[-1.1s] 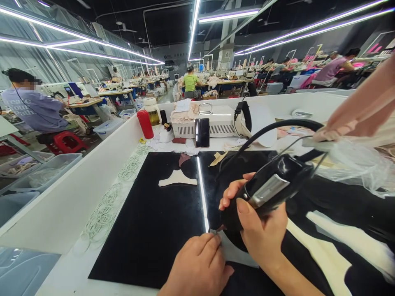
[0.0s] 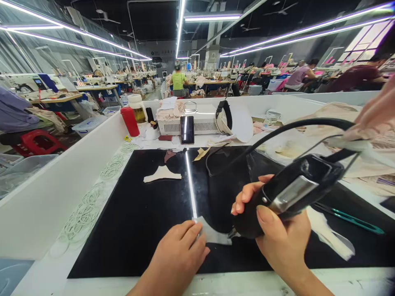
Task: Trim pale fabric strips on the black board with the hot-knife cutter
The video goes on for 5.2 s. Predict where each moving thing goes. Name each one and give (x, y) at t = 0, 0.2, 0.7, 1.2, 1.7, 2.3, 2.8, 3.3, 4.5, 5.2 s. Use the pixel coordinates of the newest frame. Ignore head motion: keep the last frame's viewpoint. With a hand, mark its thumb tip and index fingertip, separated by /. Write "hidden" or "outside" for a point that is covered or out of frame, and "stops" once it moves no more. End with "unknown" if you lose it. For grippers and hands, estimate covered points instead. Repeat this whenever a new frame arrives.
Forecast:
black hot-knife cutter: (287, 194) (296, 194) (294, 192) (292, 193) (292, 193) (288, 196) (298, 205) (276, 193) (205, 198) (234, 192)
translucent pale fabric piece: (209, 234) (211, 234) (224, 239) (226, 239) (226, 239) (226, 240) (225, 242) (201, 234) (182, 245) (192, 245)
left hand: (208, 246)/(206, 237) (209, 246)/(209, 239) (226, 241)/(226, 238) (230, 238)/(228, 234) (229, 237)/(228, 236) (228, 239)/(227, 237) (227, 239)/(227, 237) (177, 250)/(182, 233) (165, 246)/(173, 242) (169, 255)/(180, 256)
right hand: (255, 202)/(262, 182) (261, 199)/(269, 182) (259, 199)/(268, 188) (258, 201)/(267, 184) (259, 200)/(266, 185) (254, 201)/(263, 188) (259, 210)/(266, 192) (234, 210)/(250, 186) (178, 211)/(189, 190) (203, 202)/(211, 181)

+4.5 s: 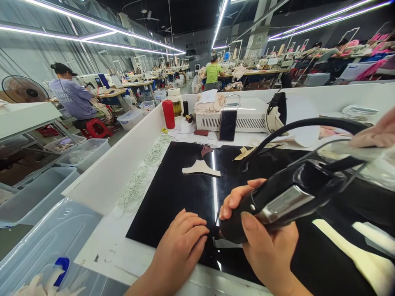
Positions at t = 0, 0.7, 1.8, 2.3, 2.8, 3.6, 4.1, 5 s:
black hot-knife cutter: (281, 201) (339, 203) (326, 199) (328, 210) (325, 221) (384, 204) (348, 188) (331, 195)
translucent pale fabric piece: (221, 241) (234, 245) (240, 245) (235, 248) (230, 252) (240, 232) (234, 225) (233, 230)
left hand: (203, 237)/(211, 235) (208, 246)/(220, 251) (231, 281)/(244, 231) (231, 283)/(245, 229) (231, 279)/(252, 224) (216, 237)/(215, 235) (225, 226)/(231, 208) (245, 267)/(243, 215)
right hand: (243, 208)/(252, 188) (280, 205)/(287, 183) (273, 203)/(285, 184) (273, 213)/(283, 192) (268, 223)/(275, 199) (310, 203)/(321, 184) (294, 188)/(312, 175) (280, 194)/(295, 180)

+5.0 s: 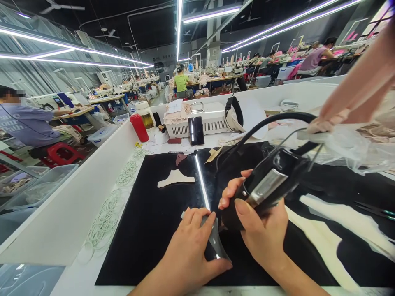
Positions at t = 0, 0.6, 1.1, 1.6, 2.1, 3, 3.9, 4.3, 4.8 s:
black hot-knife cutter: (265, 187) (282, 203) (281, 209) (300, 211) (294, 215) (287, 208) (297, 213) (298, 217) (302, 239)
translucent pale fabric piece: (214, 235) (216, 238) (215, 239) (218, 239) (217, 237) (223, 239) (227, 240) (227, 241) (226, 245)
left hand: (229, 272)/(220, 218) (231, 270)/(220, 217) (230, 271)/(220, 220) (231, 269)/(219, 217) (231, 269)/(219, 218) (223, 258)/(229, 246) (227, 278)/(233, 249) (229, 283)/(234, 251) (232, 284)/(236, 248)
right hand: (232, 196)/(243, 179) (245, 212)/(253, 187) (244, 215)/(251, 194) (256, 215)/(263, 193) (254, 220)/(261, 198) (250, 216)/(260, 192) (256, 219)/(265, 193) (256, 224)/(263, 199) (258, 246)/(259, 210)

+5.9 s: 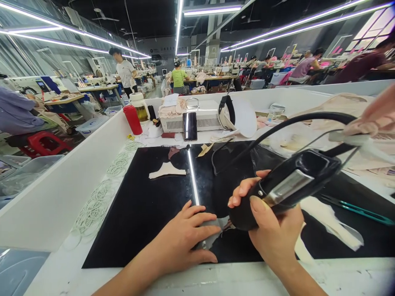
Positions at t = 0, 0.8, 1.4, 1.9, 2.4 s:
black hot-knife cutter: (285, 187) (307, 177) (307, 180) (290, 180) (295, 151)
left hand: (218, 266)/(223, 232) (213, 263)/(221, 233) (200, 222)/(204, 208) (199, 223)/(204, 216) (199, 222)/(201, 220)
right hand: (250, 192)/(261, 176) (266, 181)/(281, 169) (264, 180)/(277, 167) (257, 178)/(268, 167) (249, 208)/(250, 200)

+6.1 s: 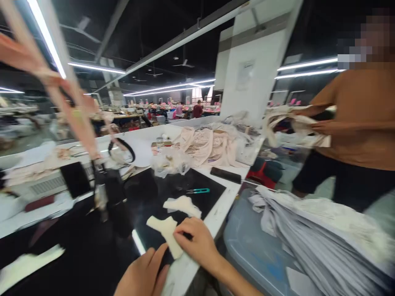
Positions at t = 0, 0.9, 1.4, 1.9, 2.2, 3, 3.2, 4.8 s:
translucent pale fabric piece: hidden (171, 220) (197, 193) (188, 264) outside outside outside outside
left hand: (163, 265)/(167, 248) (170, 269)/(171, 241) (167, 262)/(168, 241) (161, 262)/(167, 243) (156, 276)/(166, 275) outside outside outside
right hand: (176, 235)/(173, 240) (180, 208)/(181, 214) (200, 182)/(195, 185) (214, 207)/(207, 219) (172, 265)/(166, 284) outside outside unknown

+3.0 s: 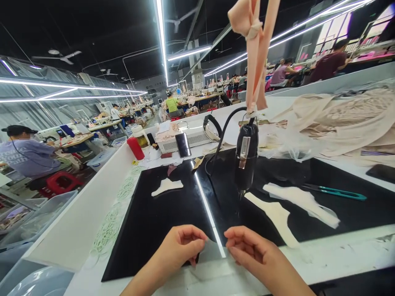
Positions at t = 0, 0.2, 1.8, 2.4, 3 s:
translucent pale fabric piece: (211, 251) (207, 252) (201, 251) (205, 223) (200, 218)
left hand: (209, 244)/(208, 244) (201, 248)/(204, 244) (200, 233)/(203, 244) (197, 239)/(205, 230) (192, 236)/(197, 220)

